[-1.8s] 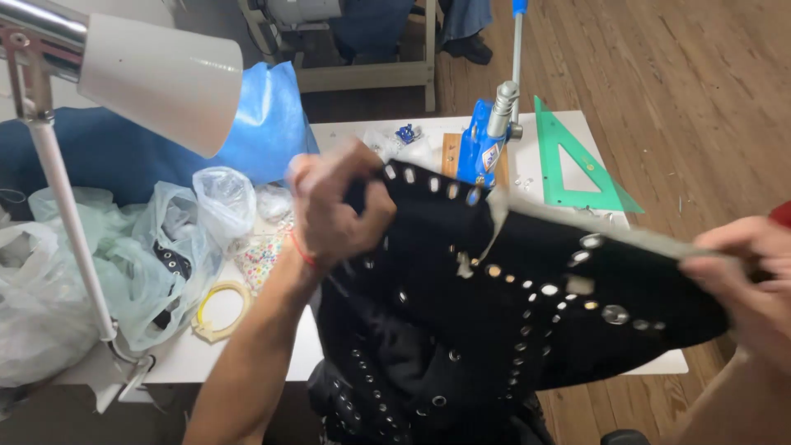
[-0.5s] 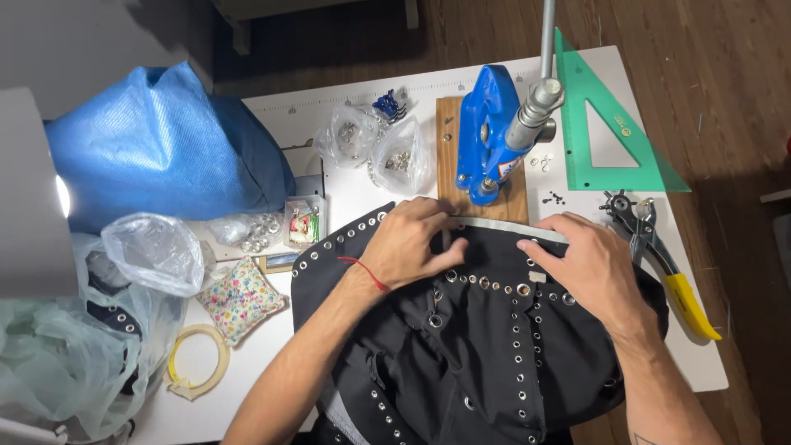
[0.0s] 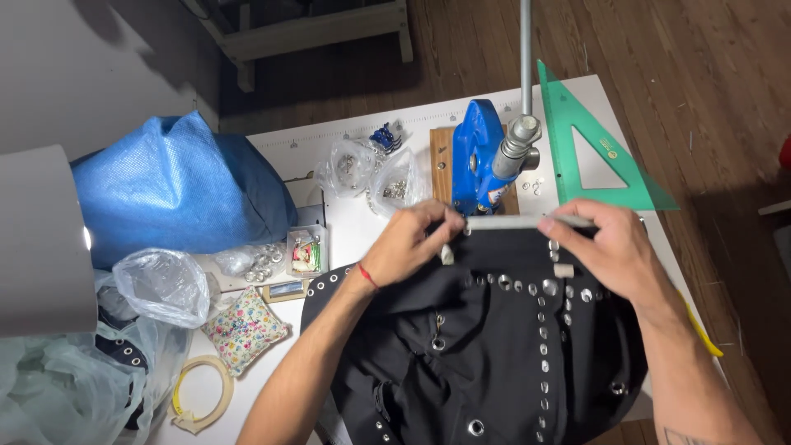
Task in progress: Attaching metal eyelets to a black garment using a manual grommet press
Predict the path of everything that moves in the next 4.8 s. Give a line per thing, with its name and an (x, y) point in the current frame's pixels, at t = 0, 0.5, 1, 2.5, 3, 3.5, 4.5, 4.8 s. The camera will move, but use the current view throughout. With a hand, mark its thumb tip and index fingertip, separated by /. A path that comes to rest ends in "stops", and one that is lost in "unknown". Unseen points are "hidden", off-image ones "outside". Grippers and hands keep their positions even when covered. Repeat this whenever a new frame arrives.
black garment with eyelets: (488, 334) (483, 322) (484, 320) (487, 319) (482, 312) (487, 307) (479, 322) (478, 322)
grommet press lever with blue grip: (526, 49) (526, 49) (526, 49) hidden (590, 200) (609, 213) (529, 38) (529, 38)
left hand: (460, 220)/(458, 230) (477, 203)/(474, 206) (478, 201)/(478, 201) (479, 196)/(479, 199) stops
right hand: (545, 223)/(548, 225) (532, 193)/(538, 199) (520, 197)/(528, 195) unknown

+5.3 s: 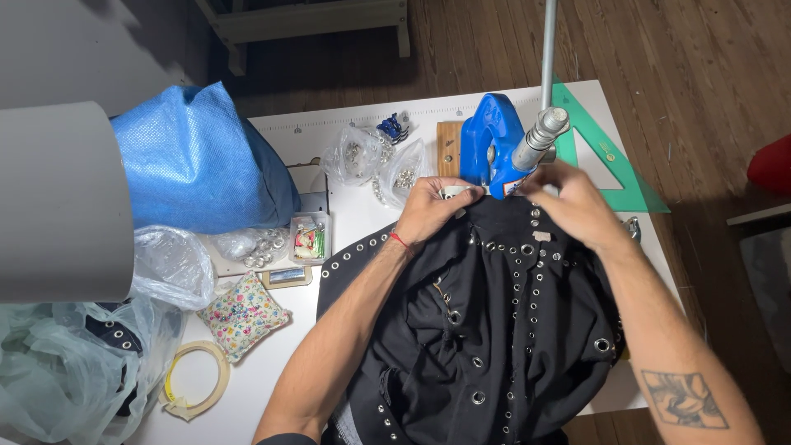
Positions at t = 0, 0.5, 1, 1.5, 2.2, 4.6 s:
grommet press lever with blue grip: (548, 44) (565, 85) (588, 139) (616, 206) (550, 38) (639, 72)
left hand: (482, 193)/(483, 190) (479, 194)/(484, 191) (478, 195)/(483, 192) (477, 196)/(481, 192) (477, 192)/(482, 189) (466, 190)/(468, 192)

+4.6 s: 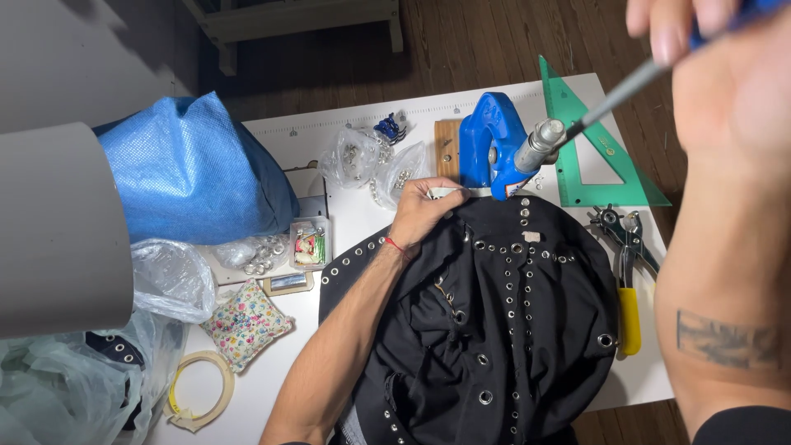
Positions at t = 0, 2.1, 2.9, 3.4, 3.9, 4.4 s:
grommet press lever with blue grip: (643, 74) (561, 46) (550, 42) (550, 42) (550, 42) (564, 17)
left hand: (466, 193)/(468, 194) (483, 210)/(477, 194) (490, 197)/(483, 191) (488, 201)/(482, 192) (487, 201)/(483, 196) (487, 193)/(484, 195)
right hand: outside/(720, 15) outside (501, 191)/(500, 196) (500, 191)/(501, 195) (526, 103)/(529, 96) outside

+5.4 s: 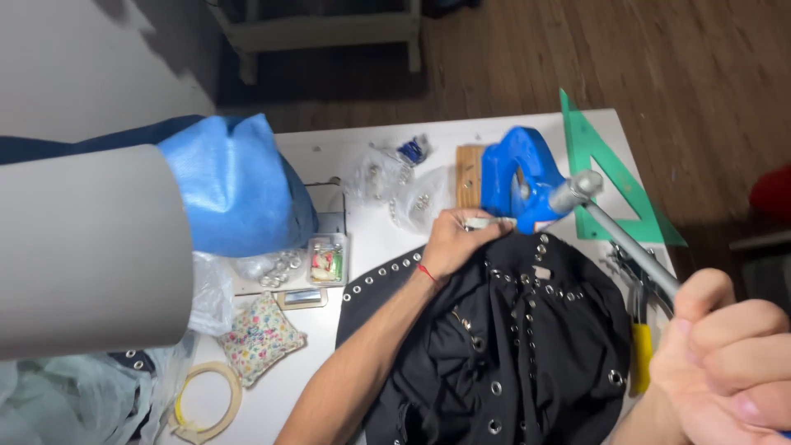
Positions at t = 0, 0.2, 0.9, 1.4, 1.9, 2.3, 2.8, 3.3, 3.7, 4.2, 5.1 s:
grommet press lever with blue grip: (649, 262) (654, 253) (592, 55) (592, 55) (592, 55) (592, 55) (592, 55) (592, 55) (592, 55) (592, 55) (680, 249)
left hand: (509, 226)/(506, 228) (510, 222)/(508, 224) (512, 222)/(508, 219) (498, 215)/(493, 215) (496, 219)/(488, 219) (505, 226)/(518, 204) (520, 234)/(522, 217) (523, 232)/(519, 219) stops
right hand: outside/(724, 408) outside/(745, 368) (546, 224)/(540, 214) (528, 213)/(524, 214) (528, 212)/(527, 216) (526, 214)/(524, 216) (526, 210)/(525, 218) (522, 213)/(523, 210) (524, 219)/(527, 211) (608, 71)/(580, 62) outside/(774, 344)

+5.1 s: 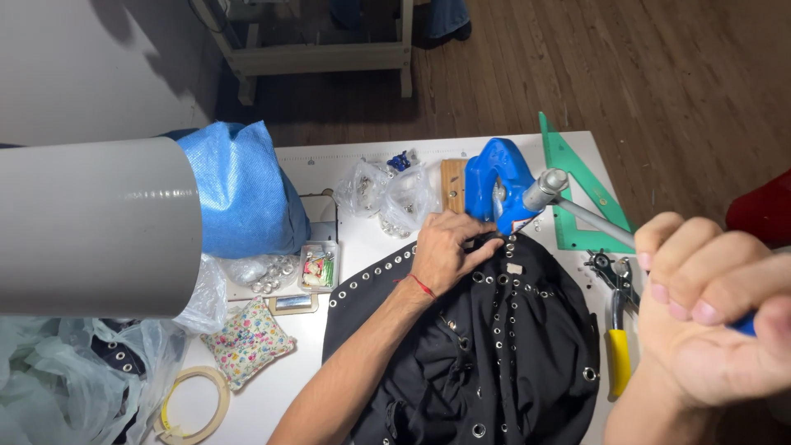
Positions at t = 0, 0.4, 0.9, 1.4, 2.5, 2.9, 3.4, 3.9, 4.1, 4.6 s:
black garment with eyelets: (470, 346) (470, 341) (475, 345) (468, 360) (478, 400) (488, 396) (493, 383) (489, 407) (484, 413) (461, 420)
grommet press lever with blue grip: (624, 237) (610, 249) (556, 72) (558, 105) stops
left hand: (500, 242)/(495, 230) (498, 245)/(493, 229) (503, 242)/(496, 229) (496, 253)/(492, 209) (480, 299)/(496, 261) (492, 305)/(502, 263) (459, 307)/(454, 292) (481, 366)/(481, 352) (480, 357)/(481, 344) (475, 354)/(479, 341)
right hand: (779, 307)/(711, 323) (750, 377)/(685, 347) (564, 75)/(556, 47) (523, 237)/(534, 201) (517, 309)/(523, 310) (511, 302)/(513, 307) (614, 283)/(618, 285) (561, 306)/(547, 270) (506, 340)/(504, 292) (514, 333)/(522, 339)

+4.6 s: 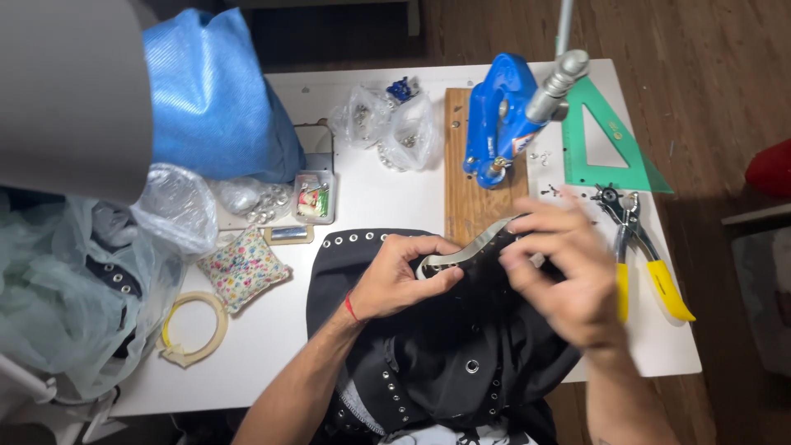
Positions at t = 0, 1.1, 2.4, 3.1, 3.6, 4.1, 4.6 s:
small metal eyelet: hidden hidden hidden (385, 161) (406, 176) (444, 244) (435, 265)
left hand: (463, 273)/(468, 261) (425, 270)/(413, 261) (424, 261)/(420, 255) (424, 261)/(419, 257) (421, 268)/(423, 254) (427, 275)/(424, 238) (411, 264)/(424, 236)
right hand: (504, 250)/(512, 256) (498, 261)/(513, 260) (397, 169)/(389, 164) (392, 167)/(382, 157) (411, 174)/(405, 170) (452, 250)/(443, 242) (440, 265)/(439, 264)

